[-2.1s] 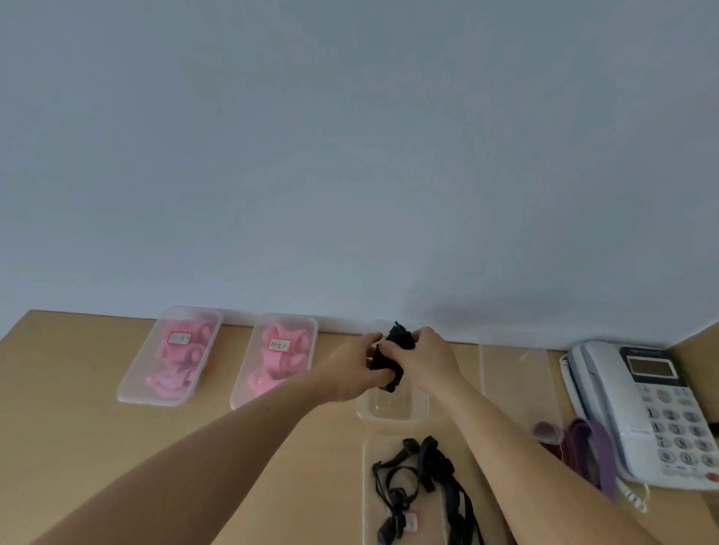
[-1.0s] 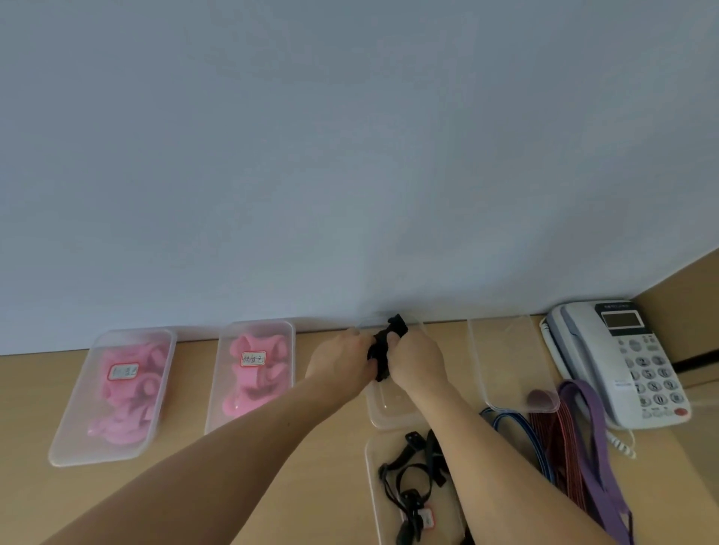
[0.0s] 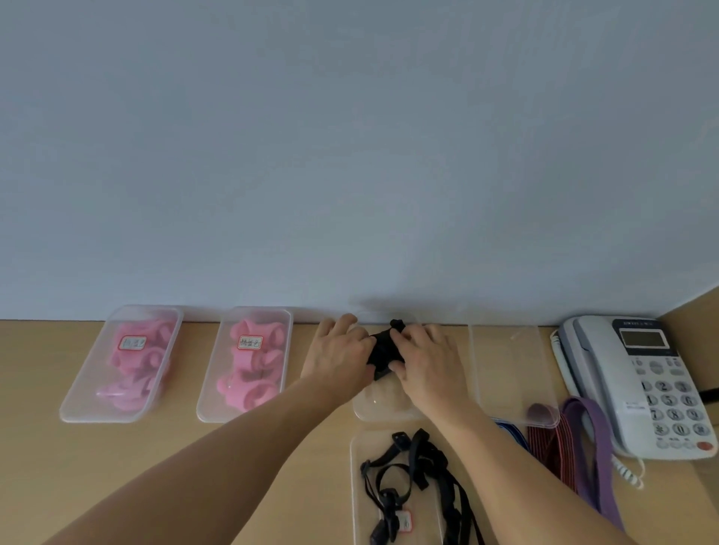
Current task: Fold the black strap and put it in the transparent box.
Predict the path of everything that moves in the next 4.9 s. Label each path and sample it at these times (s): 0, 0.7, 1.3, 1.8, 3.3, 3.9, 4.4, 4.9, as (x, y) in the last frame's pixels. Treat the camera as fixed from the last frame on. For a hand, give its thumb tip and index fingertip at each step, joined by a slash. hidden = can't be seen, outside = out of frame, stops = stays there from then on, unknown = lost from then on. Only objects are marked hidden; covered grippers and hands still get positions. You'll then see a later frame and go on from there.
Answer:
black strap with hooks: (385, 348) (376, 368) stops
black strap with hooks: (418, 478) (418, 478) (418, 464) (421, 504) (374, 374) (331, 381) (403, 380) (417, 397)
left hand: (372, 363)/(367, 347) (365, 394)/(365, 358) (320, 536)/(323, 485) (335, 457)/(350, 488) (336, 376)/(343, 383) (235, 331)/(253, 446) (354, 450)/(358, 440) (368, 460)/(344, 328)
right hand: (394, 372)/(397, 339) (403, 396)/(392, 370) outside/(366, 521) (399, 508)/(393, 456) outside (387, 520)/(313, 459) (464, 355)/(346, 384) (379, 418)/(347, 481)

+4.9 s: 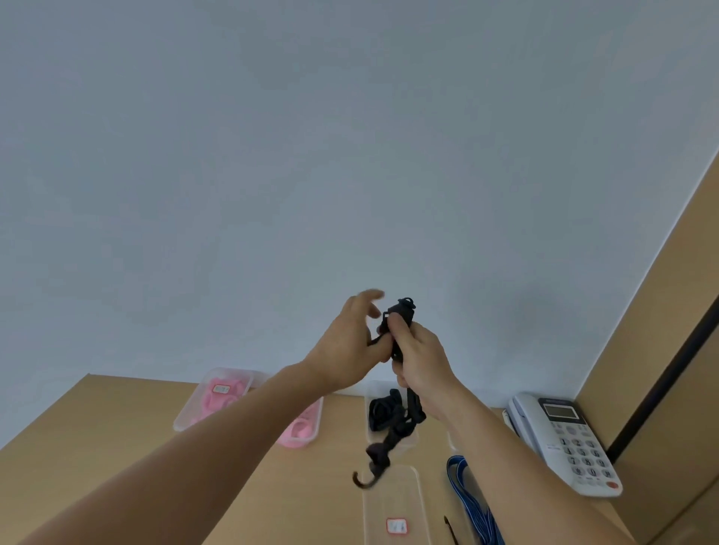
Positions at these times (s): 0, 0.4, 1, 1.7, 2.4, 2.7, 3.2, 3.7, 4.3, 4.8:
left hand: (390, 332)/(384, 303) (380, 340)/(375, 356) (383, 341)/(388, 321) (351, 365)/(366, 352) (360, 345)/(373, 333) (350, 353)/(374, 331) (379, 330)/(383, 355) (380, 348)/(376, 342) (384, 333)/(379, 319) (385, 348)/(393, 354)
right hand: (393, 316)/(383, 346) (404, 318)/(382, 348) (403, 323)/(384, 346) (390, 334)/(369, 360) (395, 334)/(384, 351) (400, 319)/(375, 342) (402, 328)/(381, 352) (402, 334)/(373, 359) (391, 320)/(378, 343) (387, 332)/(375, 326)

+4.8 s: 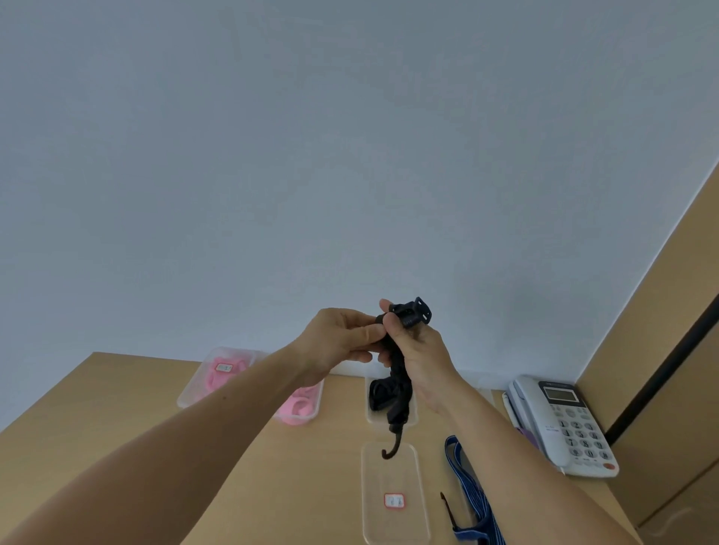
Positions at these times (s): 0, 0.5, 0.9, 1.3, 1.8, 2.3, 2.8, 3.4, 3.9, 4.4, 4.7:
black strap with hooks: (400, 337) (389, 331) (389, 326) (381, 315) (382, 329) (387, 327) (387, 339) (381, 333) (388, 332) (379, 342) (367, 343)
left hand: (384, 328)/(392, 334) (356, 314)/(359, 317) (367, 320)/(373, 303) (369, 320)/(370, 310) (345, 330)/(372, 306) (375, 331)/(380, 326) (352, 338)/(381, 309) (376, 340)/(375, 321) (376, 343)/(383, 319) (372, 334)/(389, 343) (366, 340)/(375, 343)
right hand: (385, 312)/(374, 306) (374, 312)/(367, 334) (385, 306)/(370, 324) (375, 310)/(368, 334) (383, 309)/(366, 329) (389, 312)/(374, 332) (391, 310)/(367, 334) (386, 333)/(377, 334) (389, 319)/(377, 327) (372, 335)/(375, 319) (360, 347)/(374, 321)

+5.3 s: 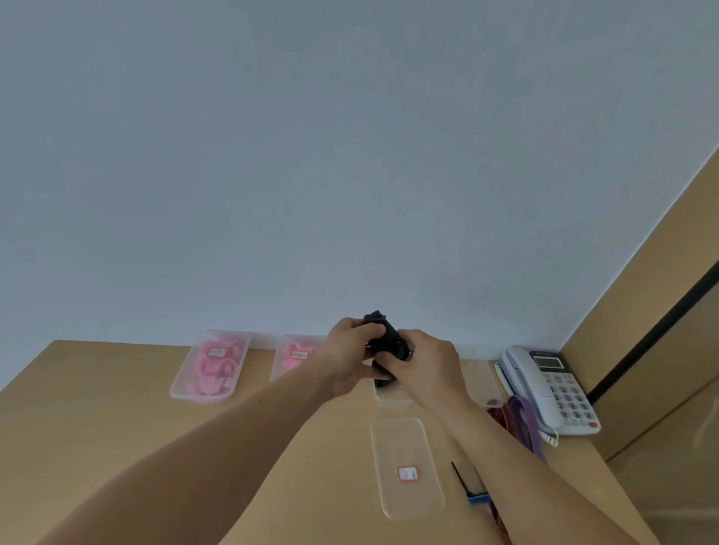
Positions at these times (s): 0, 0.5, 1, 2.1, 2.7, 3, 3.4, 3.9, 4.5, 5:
black strap with hooks: (384, 338) (410, 350) (398, 379) (395, 386) stops
transparent lid with red-edged label: (407, 466) (407, 466) (407, 466) (407, 466) (407, 466) (407, 466) (403, 465) (420, 434) (395, 358) (402, 347)
left hand: (383, 333)/(388, 335) (395, 347)/(397, 329) (396, 385)/(388, 372) (387, 386)/(386, 385) (379, 401)/(387, 385) (376, 427)/(383, 410) (374, 462)/(373, 445) (400, 398)/(393, 376) (377, 350)/(366, 323) (373, 348)/(378, 358)
right hand: (380, 353)/(386, 346) (413, 365)/(409, 345) (411, 381)/(396, 374) (404, 385)/(390, 370) (406, 404)/(403, 410) (406, 453)/(421, 453) (394, 479)/(429, 457) (426, 399)/(425, 404) (421, 361)/(420, 343) (422, 347)/(422, 341)

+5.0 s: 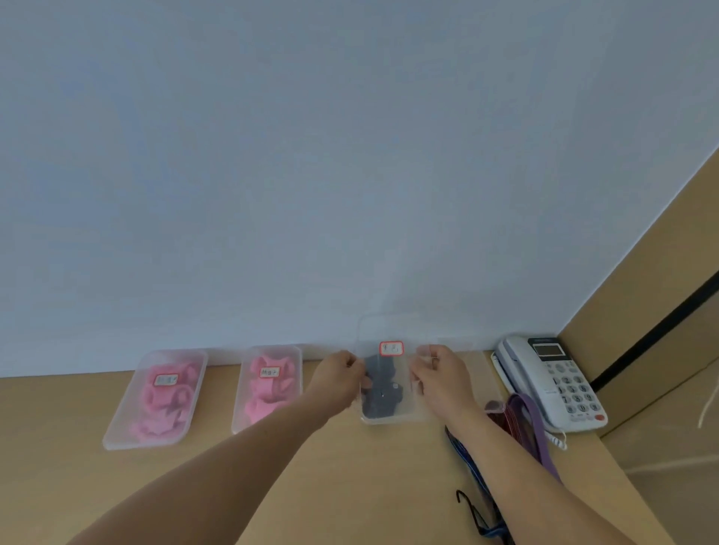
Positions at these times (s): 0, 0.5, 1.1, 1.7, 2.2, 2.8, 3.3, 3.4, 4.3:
transparent lid with red-edged label: (390, 362) (378, 369) (383, 379) (379, 390) (381, 391) (382, 391) (375, 383) (373, 384) (366, 381)
left hand: (355, 365)/(362, 376) (347, 372)/(349, 382) (351, 380)/(352, 381) (357, 384)/(348, 364) (399, 387)/(372, 356) (398, 393)/(372, 359) (393, 378)/(365, 344) (385, 372)/(363, 343) (376, 388)/(351, 354)
right hand: (414, 361)/(413, 354) (396, 354)/(399, 367) (402, 363)/(411, 375) (402, 374)/(410, 379) (399, 375)/(404, 380) (393, 345)/(398, 363) (392, 367)/(400, 382) (393, 366)/(400, 382) (390, 406)/(393, 401)

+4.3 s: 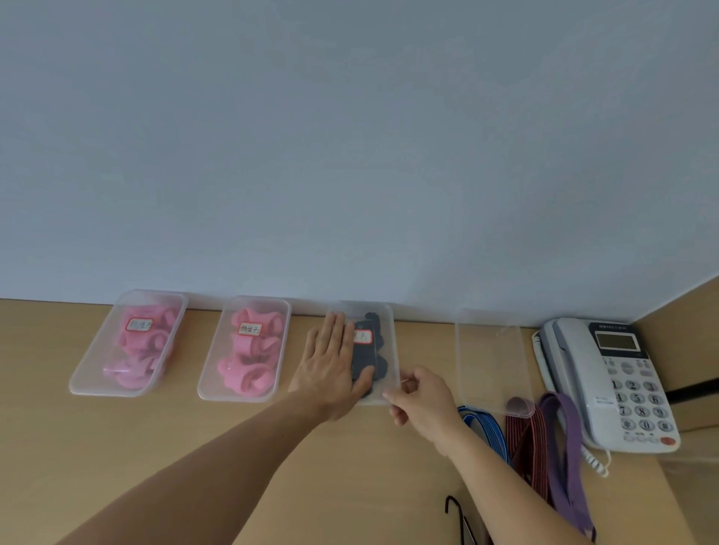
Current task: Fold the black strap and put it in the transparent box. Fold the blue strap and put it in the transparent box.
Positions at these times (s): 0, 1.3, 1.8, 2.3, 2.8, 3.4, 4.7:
blue striped strap with hooks: (485, 429) (485, 429) (485, 429) (475, 462) (480, 472) (513, 441) (520, 416)
left hand: (369, 363)/(347, 317) (364, 354)/(347, 319) (431, 423)/(428, 384) (452, 528)/(455, 487) (484, 465)/(463, 414) (632, 401)/(646, 418) (649, 415)/(666, 407)
right hand: (383, 387)/(389, 381) (404, 359)/(406, 362) (467, 410)/(464, 399) outside/(483, 524) (549, 484)/(531, 472) (676, 466)/(643, 473) (640, 445)/(626, 441)

